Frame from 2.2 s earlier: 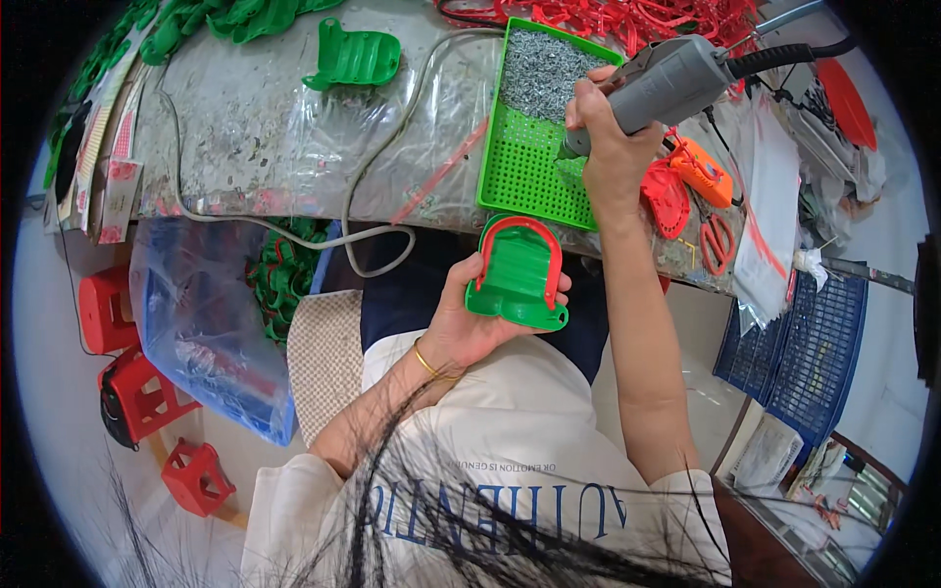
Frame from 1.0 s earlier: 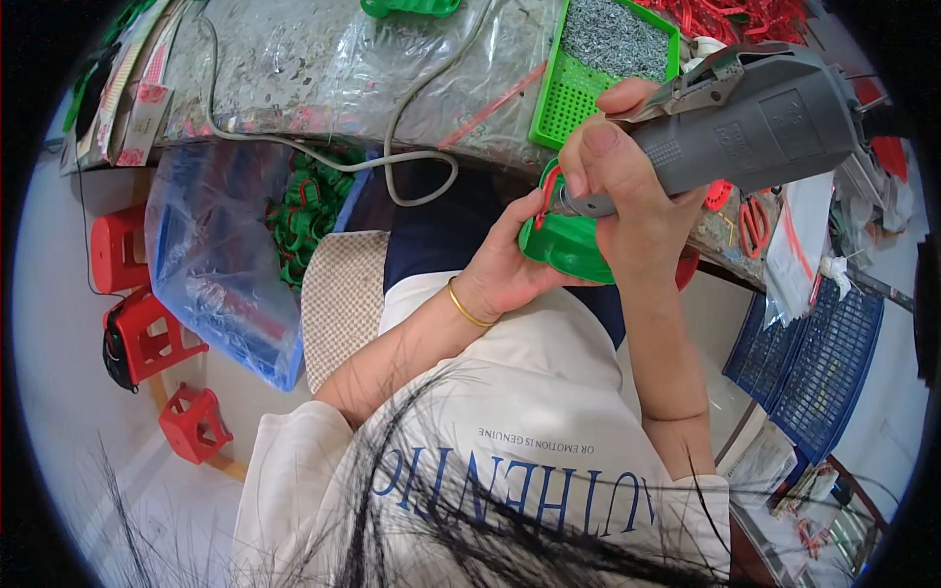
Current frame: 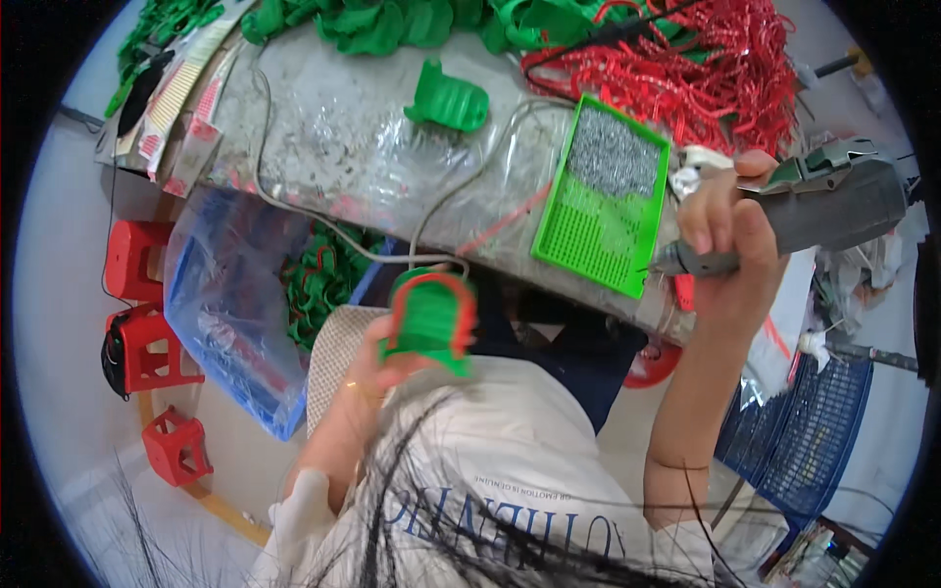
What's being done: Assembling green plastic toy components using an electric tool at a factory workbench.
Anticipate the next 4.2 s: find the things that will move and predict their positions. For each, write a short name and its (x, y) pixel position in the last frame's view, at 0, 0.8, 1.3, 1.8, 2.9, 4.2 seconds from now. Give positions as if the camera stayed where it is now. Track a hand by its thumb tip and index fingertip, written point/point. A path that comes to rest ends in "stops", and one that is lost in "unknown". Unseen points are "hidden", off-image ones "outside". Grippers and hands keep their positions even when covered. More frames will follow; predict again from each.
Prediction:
gray electric screwdriver: (801, 218) (768, 61) (768, 61) (768, 61) (768, 61) hidden
green plastic toy seat: (448, 100) (457, 106) (403, 101) (419, 240) (611, 298) (600, 299)
left hand: (391, 317)/(446, 277) (452, 101)/(464, 62) (391, 81)/(381, 73) (382, 210)/(426, 191) (594, 284)/(622, 261) (604, 329)/(594, 242)
right hand: (738, 210)/(726, 160) (755, 132)/(738, 115) (681, 119)/(696, 111) (724, 113)/(735, 116) (656, 283)/(654, 269) (628, 283)/(630, 279)

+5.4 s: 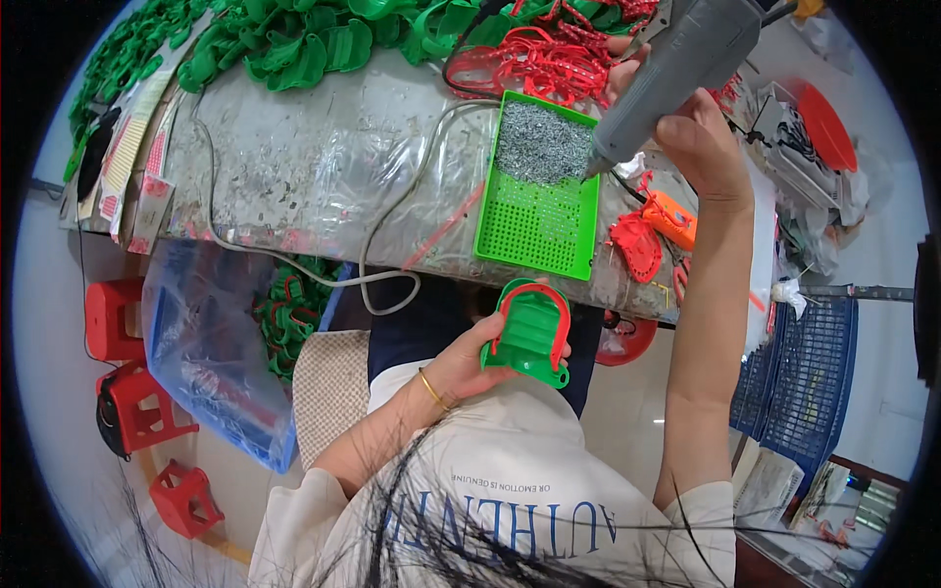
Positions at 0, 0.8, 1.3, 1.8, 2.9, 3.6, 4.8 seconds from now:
gray electric screwdriver: (673, 71) (643, 173) (637, 178) (683, 204) (689, 247) (656, 186) (699, 277)
green plastic toy seat: (529, 332) (513, 323) (510, 320) (508, 316) (511, 324) (505, 318) (503, 315)
red U-shaped plastic bar: (537, 288) (517, 282) (514, 278) (511, 275) (514, 280) (511, 275) (504, 271)
left hand: (501, 312)/(547, 293) (482, 299)/(537, 306) unknown
right hand: (661, 108)/(629, 53) (576, 172)/(587, 156) (565, 176)/(576, 164) (581, 191)/(590, 170) (566, 229)/(571, 201) (577, 179)/(584, 166) (578, 280)/(582, 251)

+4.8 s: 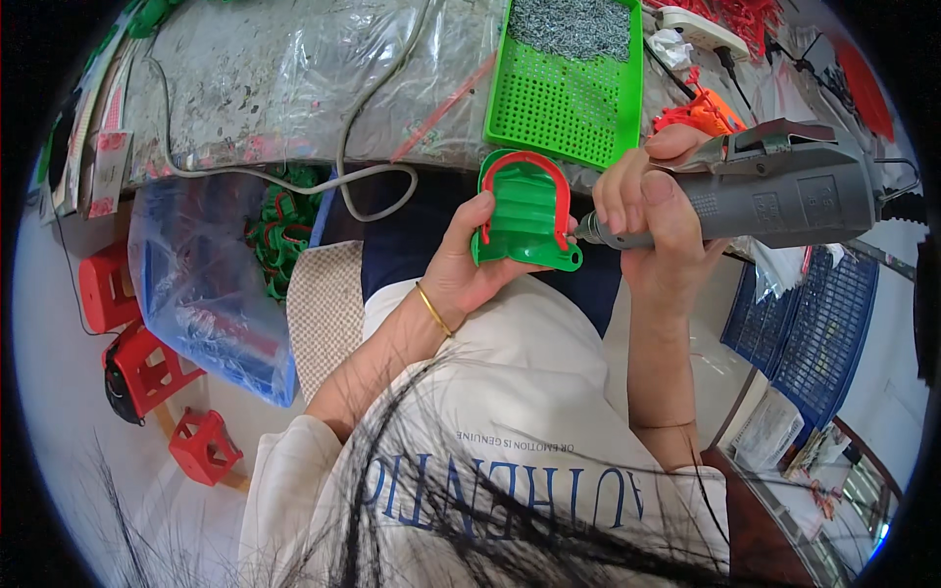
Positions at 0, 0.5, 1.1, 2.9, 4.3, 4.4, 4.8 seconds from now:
gray electric screwdriver: (750, 197) (697, 196) (782, 157) (566, 170) hidden hidden hidden
green plastic toy seat: (525, 213) (524, 215) (537, 220) (522, 232) (391, 248) (322, 267) hidden
red U-shaped plastic bar: (526, 157) (526, 159) (539, 160) (511, 165) (391, 195) (318, 224) hidden
left hand: (483, 183)/(546, 185) (480, 191)/(543, 188) (492, 184)/(553, 191) (480, 178)/(542, 175) (338, 232)/(412, 193) (283, 261)/(331, 219) (290, 225)/(301, 191)
right hand: (646, 169)/(648, 131) (636, 176)/(639, 138) (652, 203)/(654, 148) (539, 141)/(549, 98) outside outside (789, 55)/(759, 12)

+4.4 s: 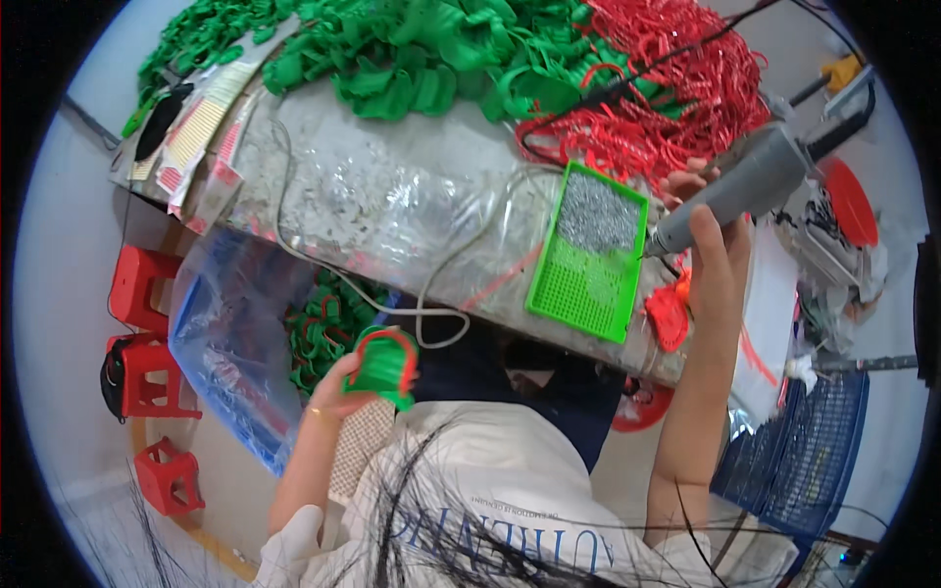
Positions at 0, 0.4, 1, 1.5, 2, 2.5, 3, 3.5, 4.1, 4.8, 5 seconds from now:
gray electric screwdriver: (738, 188) (696, 121) stops
hooked bamboo stick: hidden hidden hidden (246, 112) (245, 113) (250, 132) (268, 212) (324, 311) (286, 292) (248, 265) (237, 221)
green plastic toy seat: hidden hidden hidden hidden hidden hidden hidden (337, 221) (355, 240) (334, 246) (348, 251)
pile of green plastic toy seats: (441, 56) (441, 56) (441, 56) (441, 56) (441, 56) (441, 56) (412, 45) (408, 78) (394, 80) (425, 76) (425, 76)
left hand: (357, 351)/(395, 333) (368, 326)/(377, 303) (330, 124)/(309, 108) (238, 130)/(225, 121) (241, 115)/(239, 110) (256, 123)/(257, 108) (276, 223)/(265, 187) (355, 381)/(319, 333) (325, 429)/(298, 384) (309, 373)/(275, 336) (271, 282)/(251, 249)
right hand: (701, 204)/(694, 168) (729, 239)/(720, 206) (692, 329)/(697, 312) (673, 336)/(679, 319) (655, 340)/(657, 326) (648, 334)/(649, 321) (617, 298)/(617, 283) (432, 295)/(424, 255) (390, 257)/(388, 243) (364, 262)/(359, 248) (391, 270)/(385, 255)

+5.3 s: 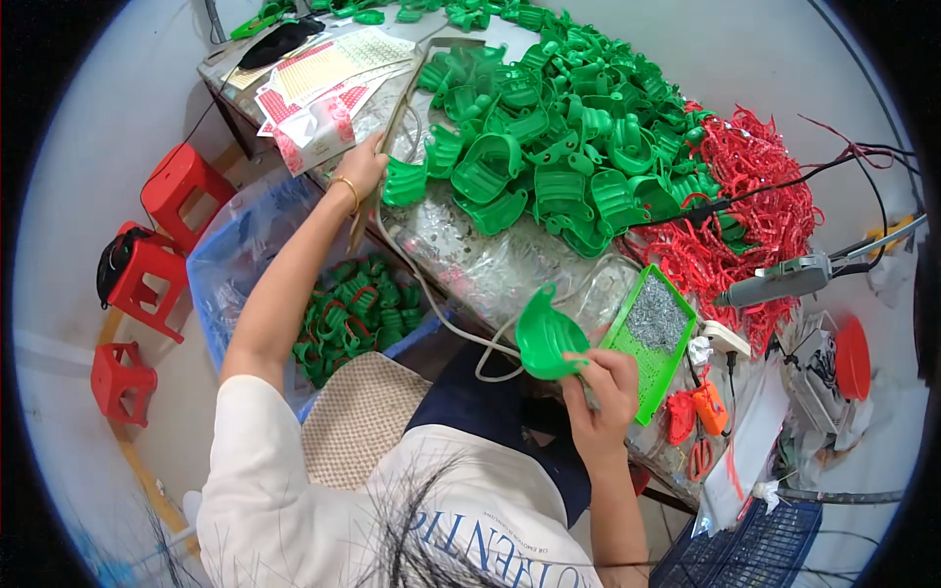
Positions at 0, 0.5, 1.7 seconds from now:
hooked bamboo stick: (391, 132) (415, 128) (475, 100)
green plastic toy seat: (548, 338) (582, 362) (630, 416)
left hand: (378, 155)/(378, 129) (398, 155)/(402, 140) (424, 181)/(430, 156)
right hand: (564, 376)/(571, 360) (594, 396)/(601, 382) (631, 449)/(636, 434)

